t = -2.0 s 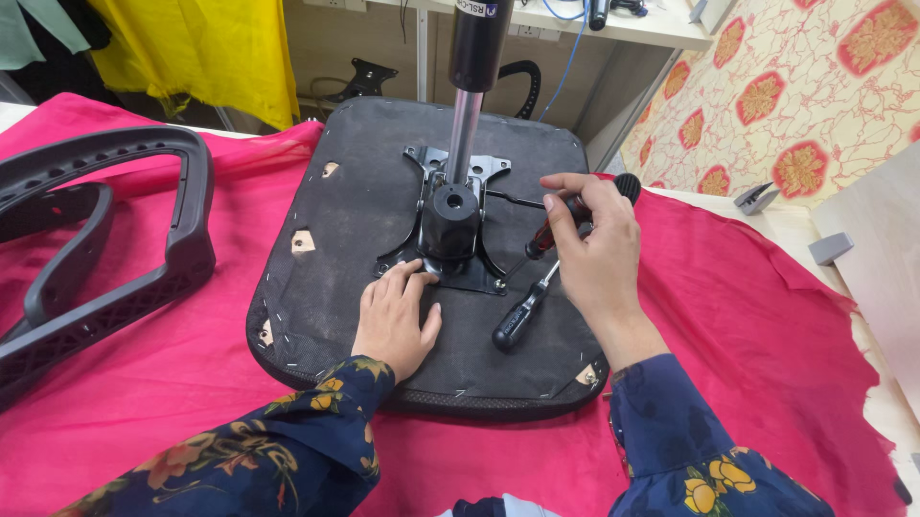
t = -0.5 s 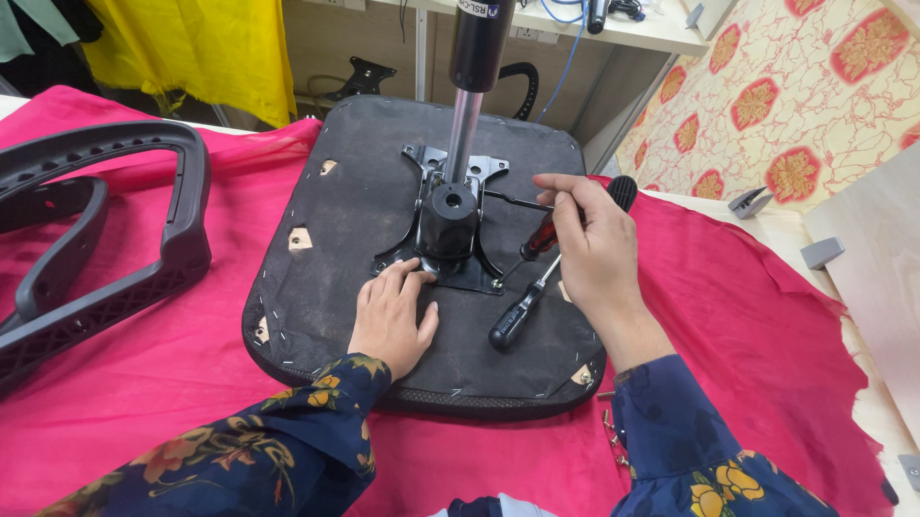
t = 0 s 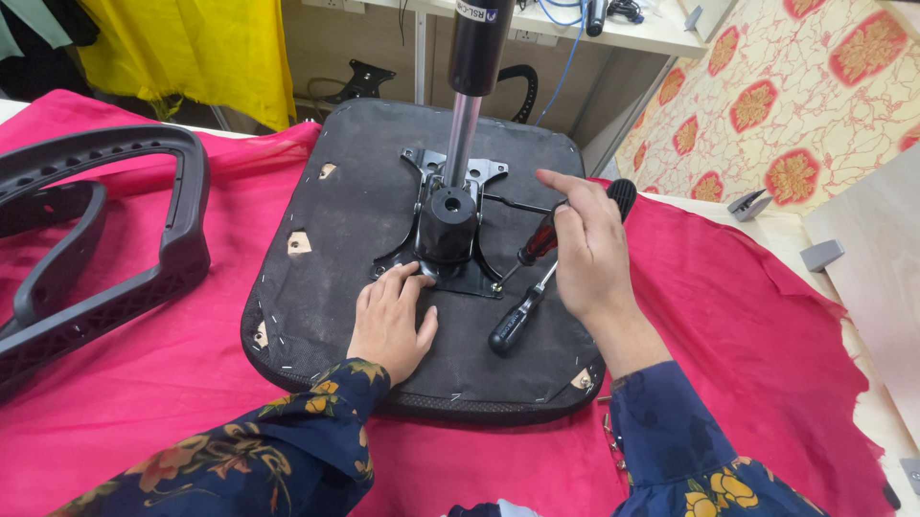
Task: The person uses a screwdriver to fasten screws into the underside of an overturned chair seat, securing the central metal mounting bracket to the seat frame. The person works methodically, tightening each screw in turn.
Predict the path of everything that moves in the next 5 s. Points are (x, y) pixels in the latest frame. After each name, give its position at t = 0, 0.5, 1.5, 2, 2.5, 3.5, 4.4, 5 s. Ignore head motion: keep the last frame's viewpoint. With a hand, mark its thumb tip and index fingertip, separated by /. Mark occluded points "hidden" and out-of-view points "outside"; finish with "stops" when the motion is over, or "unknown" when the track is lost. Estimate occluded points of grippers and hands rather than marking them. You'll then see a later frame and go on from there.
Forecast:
left hand: (433, 308)/(426, 278) (432, 310)/(425, 280) (438, 312)/(434, 281) (508, 294)/(507, 278) (503, 291)/(499, 276) (496, 295)/(500, 277) (459, 336)/(458, 290) (453, 332)/(451, 292)
right hand: (561, 192)/(544, 175) (564, 202)/(539, 177) (541, 199)/(531, 189) (552, 190)/(544, 187) (564, 197)/(549, 166) (566, 192)/(548, 163) (534, 212)/(531, 195) (527, 223)/(528, 212)

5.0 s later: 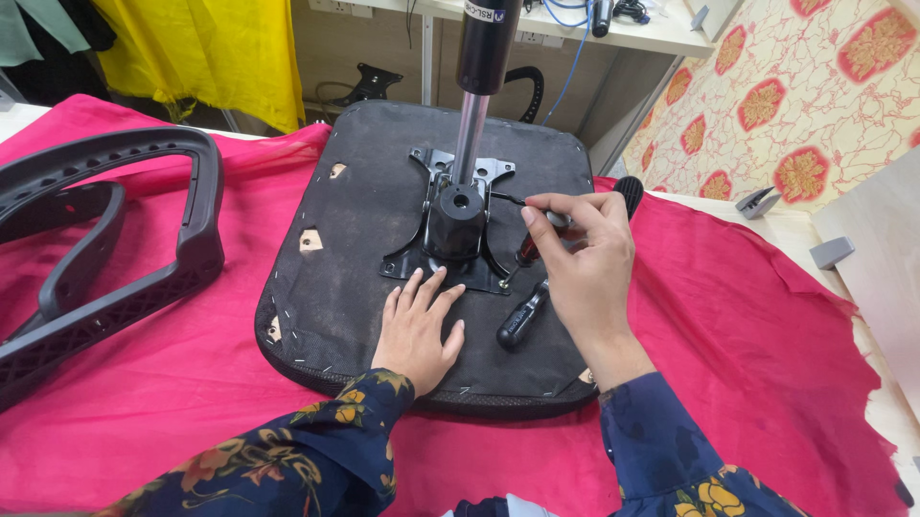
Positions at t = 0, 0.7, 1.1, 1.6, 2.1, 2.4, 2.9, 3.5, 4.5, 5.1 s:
right hand: (532, 212)/(534, 201) (547, 205)/(538, 176) (549, 211)/(547, 182) (549, 207)/(548, 181) (553, 204)/(556, 170) (555, 207)/(546, 186) (553, 206)/(547, 173) (550, 206)/(552, 171) (540, 213)/(563, 189) (524, 216)/(555, 211)

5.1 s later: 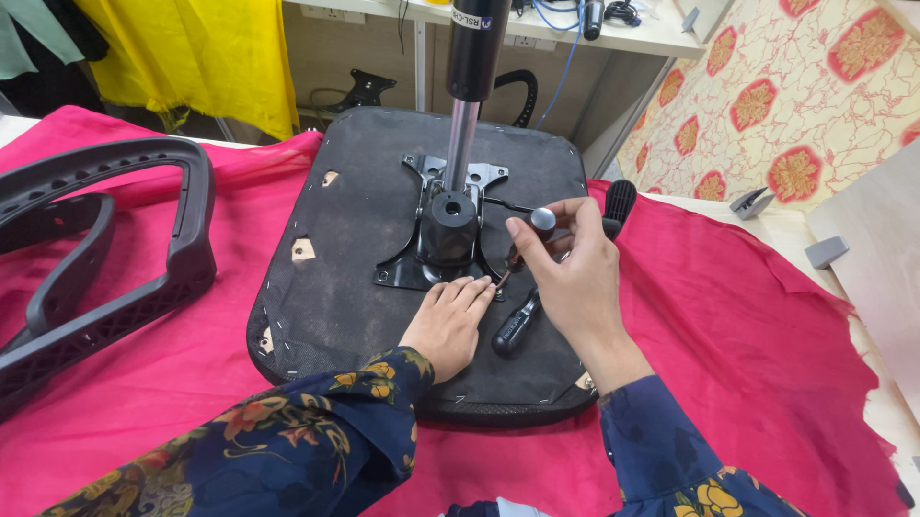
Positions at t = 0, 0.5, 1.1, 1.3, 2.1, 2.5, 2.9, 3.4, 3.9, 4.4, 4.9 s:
red and black screwdriver: (519, 251) (579, 260) (538, 292) (547, 281) (698, 368) (679, 391) (652, 370) (597, 293) (421, 294) (439, 278) (441, 272)
small metal screw: hidden hidden hidden hidden (631, 417) (631, 417) (624, 401) (550, 319) (410, 325) (412, 313) (379, 260)
left hand: (473, 325)/(490, 283) (474, 322)/(492, 282) (472, 322)/(497, 273) (473, 320)/(494, 279) (465, 304)/(467, 271) (464, 299)/(467, 271) (459, 302)/(457, 266) (411, 321)/(384, 285) (400, 323)/(395, 290) (409, 328)/(419, 305) (384, 269)/(380, 261)
right hand: (513, 224)/(545, 219) (610, 269)/(614, 266) (565, 311)/(569, 291) (574, 313)/(569, 282) (663, 398)/(671, 392) (639, 413)/(661, 425) (626, 401)/(642, 410) (550, 325)/(567, 327) (408, 332)/(424, 332) (413, 315)/(431, 321) (428, 286)/(425, 308)

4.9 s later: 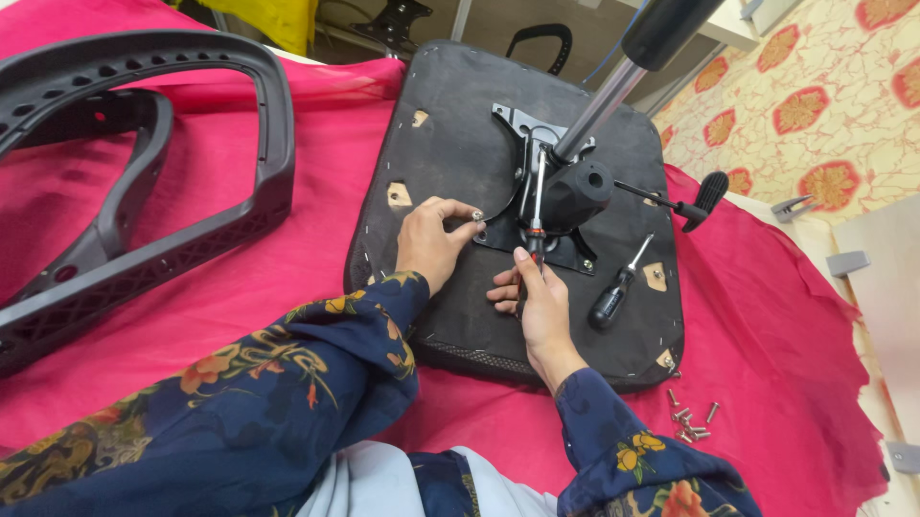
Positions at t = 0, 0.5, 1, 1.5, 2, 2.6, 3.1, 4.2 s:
red and black screwdriver: (536, 237) (532, 231) (529, 231) (528, 232) (530, 234) (532, 237) (529, 235) (565, 190)
small metal screw: (476, 215) (485, 223) (493, 231) (492, 229) (491, 226) (489, 225) hidden (493, 229)
left hand: (478, 225)/(472, 216) (488, 236)/(499, 217) (492, 234)/(498, 223) (490, 236)/(504, 221) (490, 233)/(500, 217) (490, 227)/(493, 216) (500, 239)/(499, 230) (499, 235)/(490, 223)
right hand: (524, 251)/(509, 270) (520, 249)/(510, 269) (516, 252)/(509, 272) (516, 254)/(510, 273) (519, 253)/(510, 273) (522, 253)/(513, 271) (521, 255)/(511, 274) (574, 183)/(609, 147)

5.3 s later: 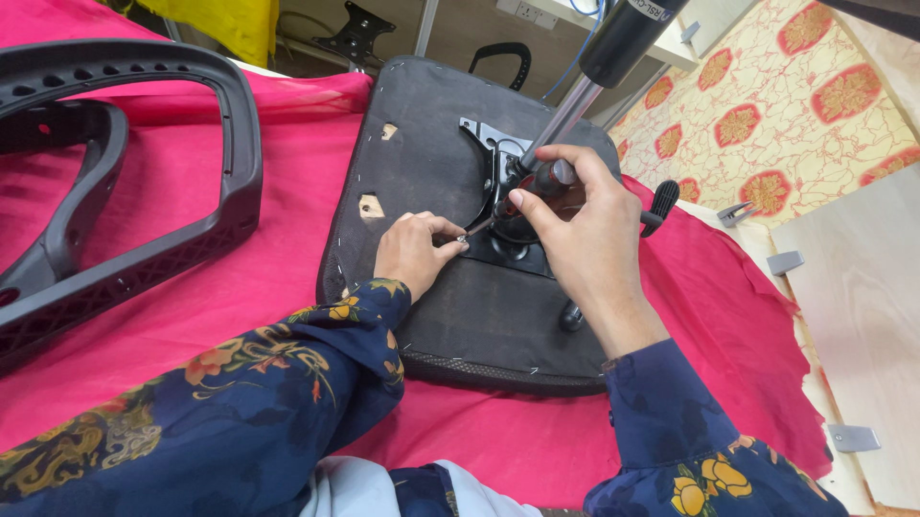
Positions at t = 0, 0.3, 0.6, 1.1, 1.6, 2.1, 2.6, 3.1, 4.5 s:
red and black screwdriver: (515, 198) (513, 196) (509, 194) (499, 194) (500, 187) (492, 182) (486, 186) (482, 181) (490, 186)
right hand: (518, 194)/(540, 157) (517, 190)/(540, 152) (513, 184)/(532, 151) (518, 158)/(530, 105) (537, 145)/(522, 105) (519, 139)/(505, 87) (515, 147)/(501, 102) (509, 147)/(501, 99) (504, 154)/(503, 117)

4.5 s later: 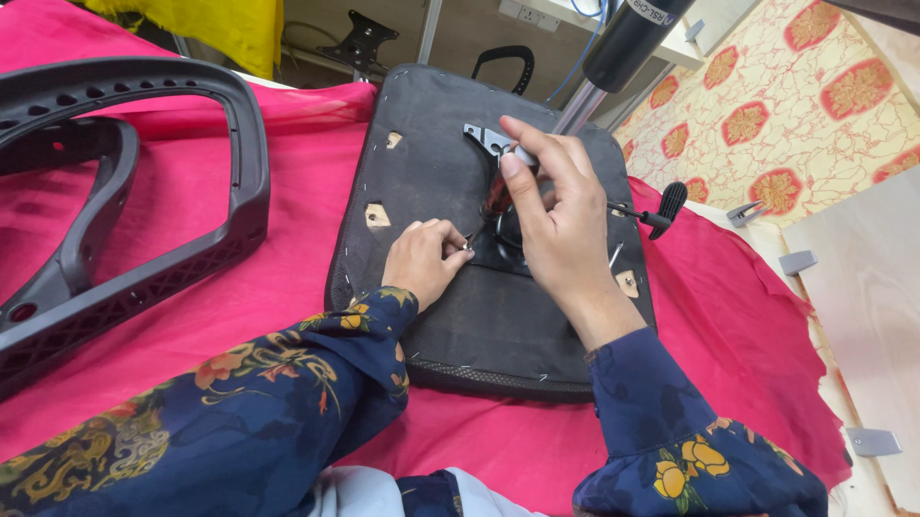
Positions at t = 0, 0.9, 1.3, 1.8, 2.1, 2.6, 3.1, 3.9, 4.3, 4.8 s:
right hand: (511, 162)/(509, 125) (503, 161)/(497, 134) (514, 150)/(494, 122) (504, 156)/(486, 132) (524, 153)/(508, 110) (509, 160)/(495, 138) (519, 157)/(505, 128) (517, 164)/(497, 139) (521, 156)/(514, 113) (510, 142)/(498, 101)

